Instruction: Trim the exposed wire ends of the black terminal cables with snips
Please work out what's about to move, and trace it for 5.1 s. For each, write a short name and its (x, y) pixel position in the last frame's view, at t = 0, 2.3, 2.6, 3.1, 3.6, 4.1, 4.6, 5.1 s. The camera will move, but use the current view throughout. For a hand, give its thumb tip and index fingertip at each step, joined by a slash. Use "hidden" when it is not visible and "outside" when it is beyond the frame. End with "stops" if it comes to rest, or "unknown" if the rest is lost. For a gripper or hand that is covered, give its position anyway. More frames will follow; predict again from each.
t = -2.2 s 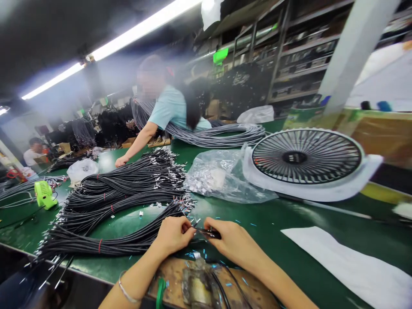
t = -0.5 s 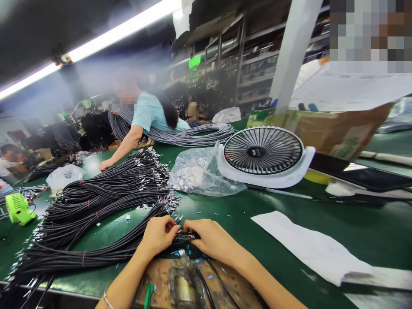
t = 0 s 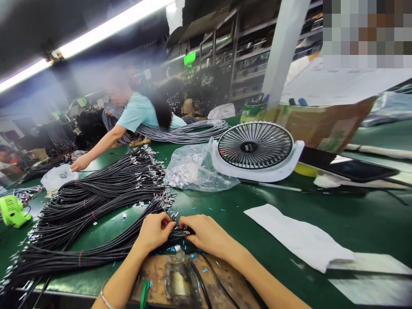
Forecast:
small black snips: (185, 232) (193, 228) (189, 231) (186, 235) (187, 233) (185, 227) (185, 220) (186, 220)
left hand: (174, 222)/(174, 225) (177, 227)/(175, 229) (177, 226)/(175, 227) (176, 226)/(175, 227) (176, 228)/(174, 228) (174, 220)/(174, 224) (176, 219)/(180, 218) (178, 222)/(180, 226)
right hand: (191, 232)/(183, 233) (187, 226)/(187, 233) (186, 228)/(185, 235) (183, 230)/(183, 239) (188, 229)/(186, 238) (190, 228)/(184, 231) (181, 217)/(175, 216) (182, 218)/(178, 222)

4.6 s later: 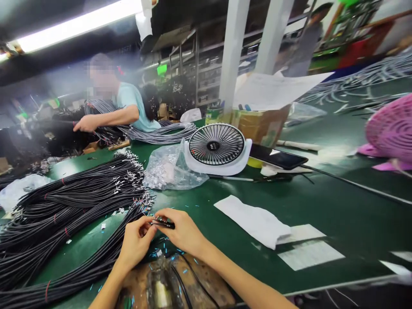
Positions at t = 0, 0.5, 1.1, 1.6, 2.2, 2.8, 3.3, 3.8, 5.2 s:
small black snips: (164, 223) (164, 224) (168, 219) (169, 217) (169, 219) (165, 216) (164, 211) (160, 216) (168, 223)
black terminal cable: (147, 227) (148, 230) (147, 230) (146, 227) (148, 228) (153, 231) (144, 220) hidden (139, 223)
left hand: (155, 225)/(159, 222) (157, 228)/(160, 231) (159, 229)/(161, 232) (157, 225)/(159, 218) (158, 226)/(160, 225) (161, 232)/(163, 231) (150, 224)/(146, 218) unknown
right hand: (160, 221)/(154, 221) (161, 222)/(158, 226) (159, 218)/(157, 223) (159, 216)/(159, 220) (159, 216)/(165, 228) (155, 212)/(162, 225) (155, 215)/(151, 215) (154, 216)/(150, 215) (157, 220)/(151, 209)

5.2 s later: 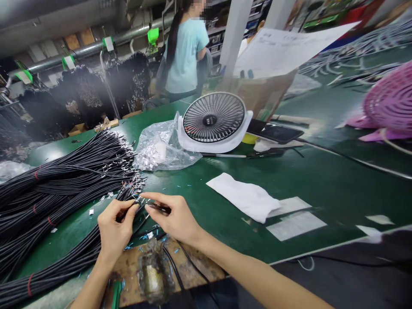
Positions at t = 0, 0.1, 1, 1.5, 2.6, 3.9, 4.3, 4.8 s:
small black snips: (158, 207) (152, 202) (151, 205) (152, 202) (152, 207) (159, 174) (158, 181) (156, 190)
black terminal cable: (126, 210) (127, 211) (131, 212) (134, 211) (135, 211) hidden hidden hidden
left hand: (136, 206)/(135, 205) (136, 206)/(136, 204) (136, 206)/(139, 204) (139, 207)/(141, 207) (146, 208)/(145, 213) unknown
right hand: (146, 206)/(139, 194) (143, 207)/(142, 190) (148, 204)/(145, 194) (150, 200)/(149, 196) (144, 207)/(145, 209) (145, 177)/(147, 172) unknown

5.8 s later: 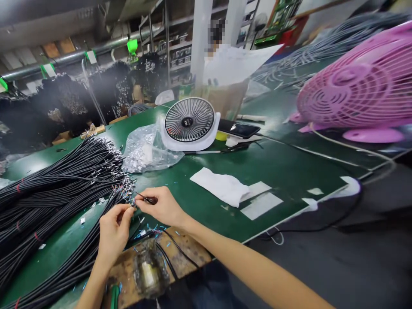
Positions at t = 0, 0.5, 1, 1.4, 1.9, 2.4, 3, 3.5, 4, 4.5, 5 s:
black terminal cable: (126, 213) (124, 214) (127, 215) (125, 217) (125, 208) (113, 214) (118, 214) (119, 215) (120, 211) (121, 211) (128, 217)
left hand: (133, 208)/(135, 211) (131, 208)/(135, 215) (132, 210)/(137, 218) (131, 211)/(135, 213) (132, 208)/(130, 205) (119, 211)/(120, 210) (122, 213)/(125, 212) (123, 212)/(126, 211) (124, 212)/(122, 205) (126, 206)/(128, 215) (137, 219)/(135, 218)
right hand: (137, 202)/(136, 209) (136, 202)/(133, 210) (138, 207)/(136, 211) (135, 203)/(139, 211) (127, 207)/(133, 204) (135, 200)/(127, 197) (135, 202)/(129, 209) (135, 202)/(128, 207) (135, 200)/(128, 206) (136, 202)/(129, 203) (135, 201)/(143, 209)

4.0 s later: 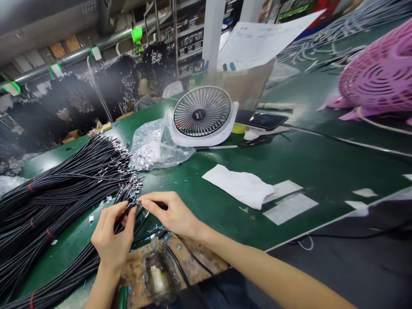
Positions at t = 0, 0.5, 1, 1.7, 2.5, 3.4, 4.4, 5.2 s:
small black snips: (158, 204) (160, 205) (158, 202) (154, 193) (153, 204) (149, 205) (157, 203) (158, 202)
black terminal cable: (126, 212) (127, 212) (135, 218) (134, 214) (135, 215) (126, 214) (131, 213) (133, 215)
left hand: (130, 213)/(128, 206) (132, 208)/(135, 216) (144, 220)/(142, 219) (143, 214)/(140, 213) (140, 213)/(135, 216) (133, 211)/(134, 209) (136, 212)/(136, 213) (140, 215)/(140, 208)
right hand: (141, 201)/(134, 207) (143, 203)/(136, 204) (141, 202)/(150, 211) (140, 196)/(150, 214) (147, 196)/(157, 207) (137, 207)/(136, 206) (141, 204)/(138, 206) (147, 204)/(144, 209)

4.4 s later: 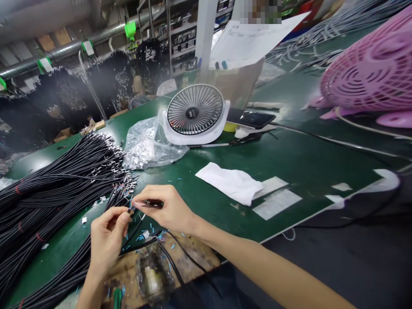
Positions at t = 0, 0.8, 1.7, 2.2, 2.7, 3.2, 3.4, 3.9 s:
small black snips: (150, 203) (151, 202) (151, 194) (150, 198) (151, 201) (148, 195) (150, 206) (148, 209)
left hand: (129, 213)/(129, 214) (134, 216)/(134, 209) (130, 215)/(133, 213) (130, 215)/(132, 215) (132, 213)/(128, 200) (132, 217)/(126, 207) (134, 221)/(130, 215) (125, 216)/(123, 211)

